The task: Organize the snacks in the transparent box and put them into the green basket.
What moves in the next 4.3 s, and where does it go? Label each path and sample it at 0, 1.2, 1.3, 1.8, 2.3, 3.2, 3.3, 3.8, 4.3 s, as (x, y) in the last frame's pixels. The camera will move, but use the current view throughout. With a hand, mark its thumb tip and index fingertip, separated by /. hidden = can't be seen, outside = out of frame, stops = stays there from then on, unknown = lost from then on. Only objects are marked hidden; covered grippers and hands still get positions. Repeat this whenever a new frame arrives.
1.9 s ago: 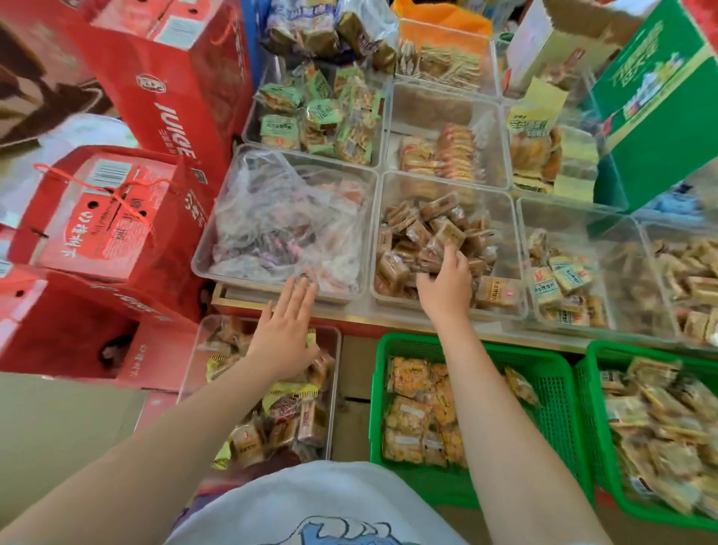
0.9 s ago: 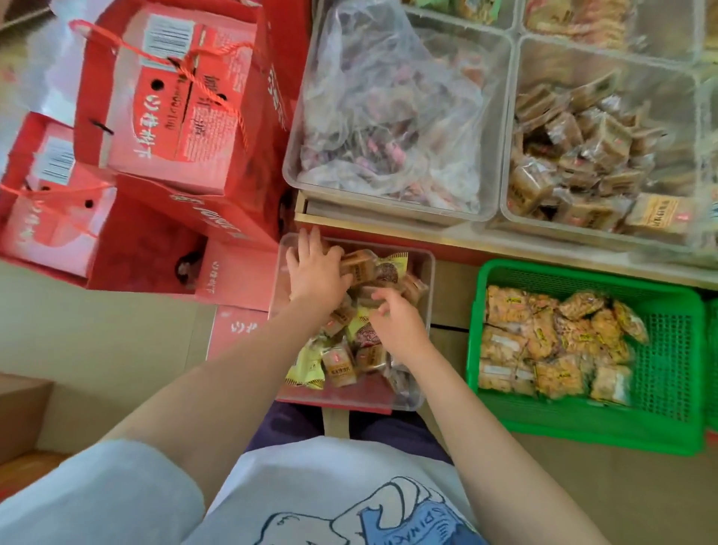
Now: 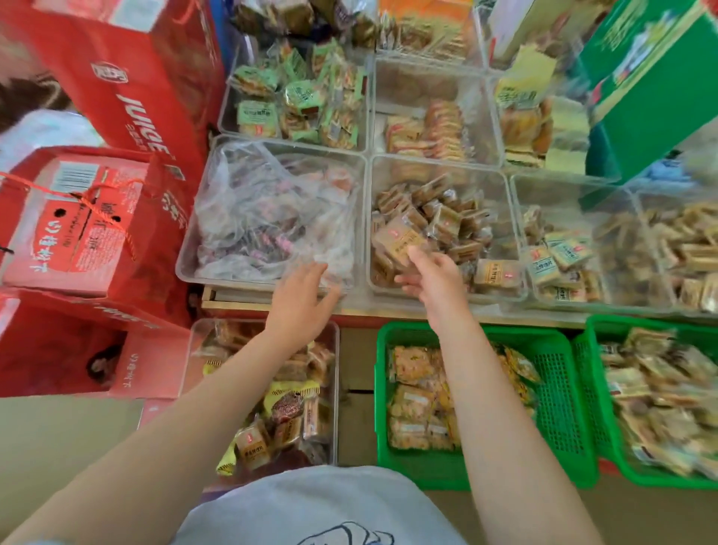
brown wrapped snack packet: hidden (248, 364) (263, 339) (428, 244) (446, 223) (446, 223) (446, 223) (446, 223) hidden
brown wrapped snack packet: (320, 357) (320, 357) hidden hidden hidden (317, 357) (318, 343) (386, 292) (452, 227)
left hand: (338, 284)/(325, 260) (249, 359)/(233, 353) (258, 343)/(243, 332) (381, 287)/(366, 247) (370, 312)/(363, 262) (254, 390)/(260, 380) (274, 371)/(272, 362) (373, 268)/(376, 273) (372, 312)/(362, 264)
right hand: (410, 250)/(411, 256) (290, 371)/(287, 380) (300, 342)/(287, 373) (421, 259)/(415, 251) (416, 258)/(412, 255) (321, 354)/(328, 354) (326, 345)/(328, 347) (388, 303)/(387, 294) (461, 241)/(456, 240)

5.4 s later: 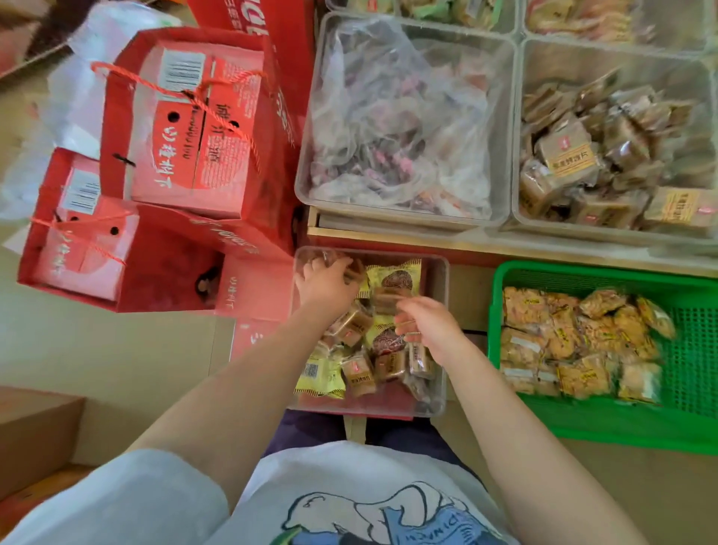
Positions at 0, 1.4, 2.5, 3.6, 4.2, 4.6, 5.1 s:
brown wrapped snack packet: (346, 269) (643, 109) (643, 109) hidden hidden hidden hidden
brown wrapped snack packet: hidden hidden (408, 320) (636, 177) stops
brown wrapped snack packet: hidden hidden (328, 279) hidden (323, 276) (329, 276) (455, 236)
left hand: (354, 278)/(347, 256) (478, 240)/(478, 198) (416, 360)/(401, 309) (421, 289)/(407, 239) (322, 283)/(324, 264) (312, 283)/(319, 277) (433, 233)/(435, 234)
right hand: (399, 306)/(396, 306) (585, 208)/(572, 207) (403, 315)/(407, 316) (555, 237)/(553, 225) (369, 313)/(368, 307) (376, 309)/(376, 300) (426, 270)/(480, 203)

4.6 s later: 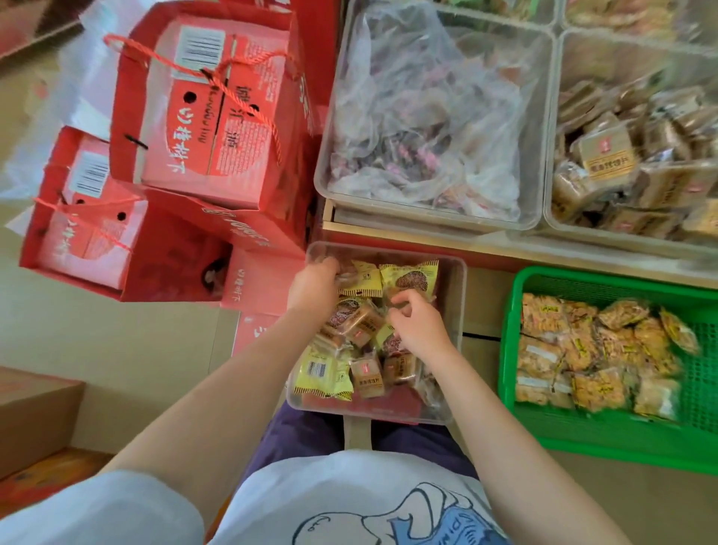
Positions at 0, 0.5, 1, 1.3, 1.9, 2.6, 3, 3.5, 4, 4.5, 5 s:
brown wrapped snack packet: (342, 273) (488, 238) (629, 96) stops
brown wrapped snack packet: (418, 305) (418, 305) (413, 305) (411, 306) (406, 306) (450, 309) (574, 267) (673, 134) stops
left hand: (325, 279)/(331, 273) (464, 234)/(466, 235) (516, 239)/(506, 186) (512, 245)/(503, 191) (380, 346)/(376, 301) (422, 312)/(432, 278) (587, 232)/(584, 238) (503, 259)/(510, 201) (341, 305)/(346, 296) (323, 362)/(335, 342) (338, 359)/(341, 353)
right hand: (391, 310)/(390, 300) (451, 272)/(517, 204) (597, 132)/(636, 87) (585, 150)/(629, 119) (422, 323)/(424, 289) (461, 293)/(444, 302) (624, 232)/(579, 244) (670, 175)/(654, 183) (444, 335)/(441, 334) (368, 377)/(380, 362) (366, 366)/(378, 361)

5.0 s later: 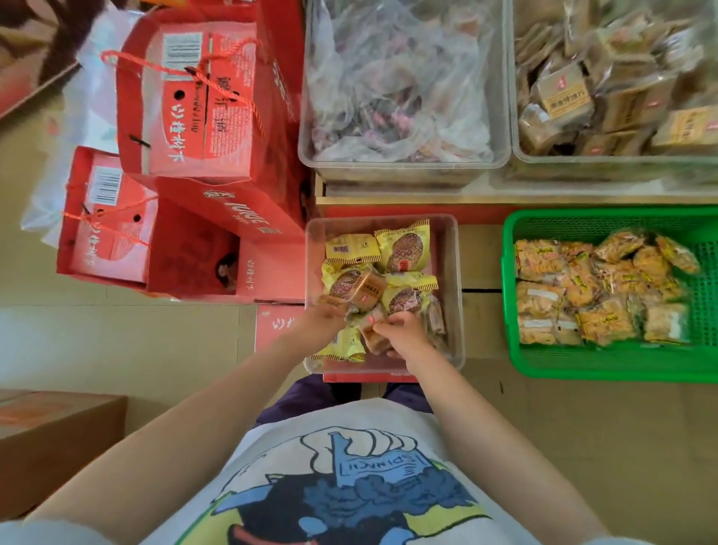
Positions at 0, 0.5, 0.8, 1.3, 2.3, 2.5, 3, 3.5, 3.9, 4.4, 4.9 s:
brown wrapped snack packet: (374, 331) (459, 226) (528, 157) (535, 67) stops
brown wrapped snack packet: (407, 328) (407, 328) (407, 328) (407, 328) (399, 329) (400, 330) (492, 173) (641, 98) outside (609, 7) hidden
left hand: (344, 319)/(347, 316) (454, 216)/(441, 202) (478, 129)/(463, 113) (474, 179)/(456, 136) (355, 312)/(353, 288) (360, 310)/(364, 295) (450, 175)/(465, 161) (629, 101)/(604, 77) (540, 159)/(514, 110) (481, 213)/(475, 181) (371, 340)/(369, 330)
right hand: (373, 326)/(384, 321) (453, 252)/(471, 214) (522, 171)/(546, 140) (514, 109)/(528, 69) (422, 334)/(416, 313) (419, 327)/(408, 318) (502, 202)/(509, 179) (664, 109)/(660, 110) (682, 14)/(662, 26) (563, 186)/(555, 188) (431, 339)/(428, 309)

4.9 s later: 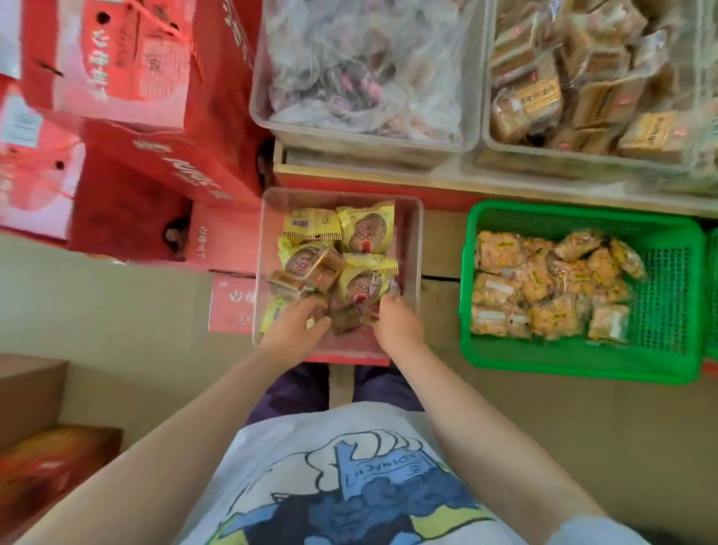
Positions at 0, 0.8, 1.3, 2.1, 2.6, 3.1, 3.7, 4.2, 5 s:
brown wrapped snack packet: (381, 301) (393, 202) (560, 70) (543, 50) (518, 44) stops
brown wrapped snack packet: (323, 270) (323, 270) (323, 270) (323, 270) (323, 270) (320, 271) (384, 175) outside (593, 45)
left hand: (325, 320)/(325, 309) (380, 197)/(381, 211) (497, 79)/(488, 66) (448, 133)/(424, 98) (279, 304)/(260, 270) (269, 314)/(256, 273) (383, 150)/(366, 137) (499, 132)/(485, 78) (351, 213)/(353, 203)
right hand: (389, 322)/(390, 292) (405, 232)/(425, 205) (566, 92)/(613, 53) (542, 45)/(537, 36) (330, 299)/(334, 278) (310, 278)/(333, 264) (406, 190)/(402, 192) (622, 1)/(625, 10) (420, 224)/(415, 227)

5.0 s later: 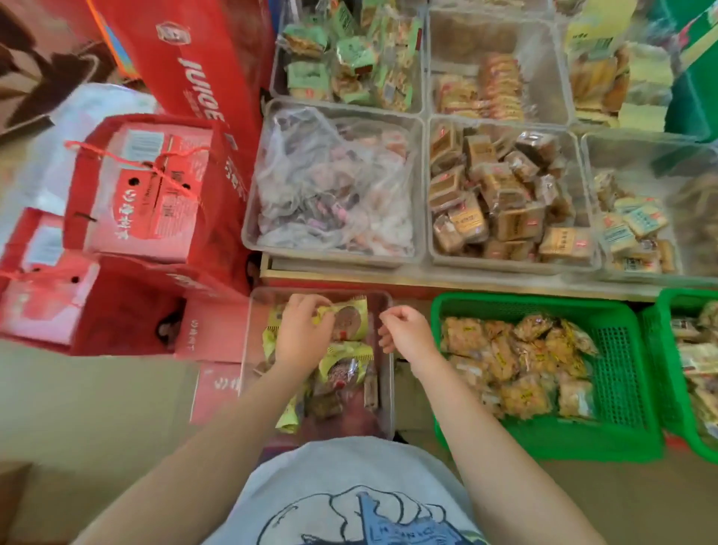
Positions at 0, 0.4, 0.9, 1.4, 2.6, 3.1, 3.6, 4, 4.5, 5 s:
brown wrapped snack packet: hidden (268, 374) (279, 367) (363, 297) (507, 154) stops
brown wrapped snack packet: (325, 406) (325, 406) (325, 406) (325, 406) (325, 406) (323, 404) (321, 399) (325, 403) (412, 302) (488, 210)
left hand: (326, 312)/(328, 302) (255, 404)/(254, 366) (239, 390)/(238, 351) (339, 286)/(339, 281) (361, 322)/(363, 292) (264, 418)/(264, 370) (258, 414)/(265, 375) (273, 398)/(275, 374) (404, 287)/(402, 275) (421, 288)/(413, 240)
right hand: (387, 318)/(382, 321) (286, 382)/(290, 372) (278, 363)/(286, 361) (396, 275)/(362, 305) (408, 333)/(405, 333) (319, 425)/(325, 403) (315, 426)/(327, 399) (310, 400)/(327, 397) (428, 284)/(395, 301) (503, 228)/(503, 233)

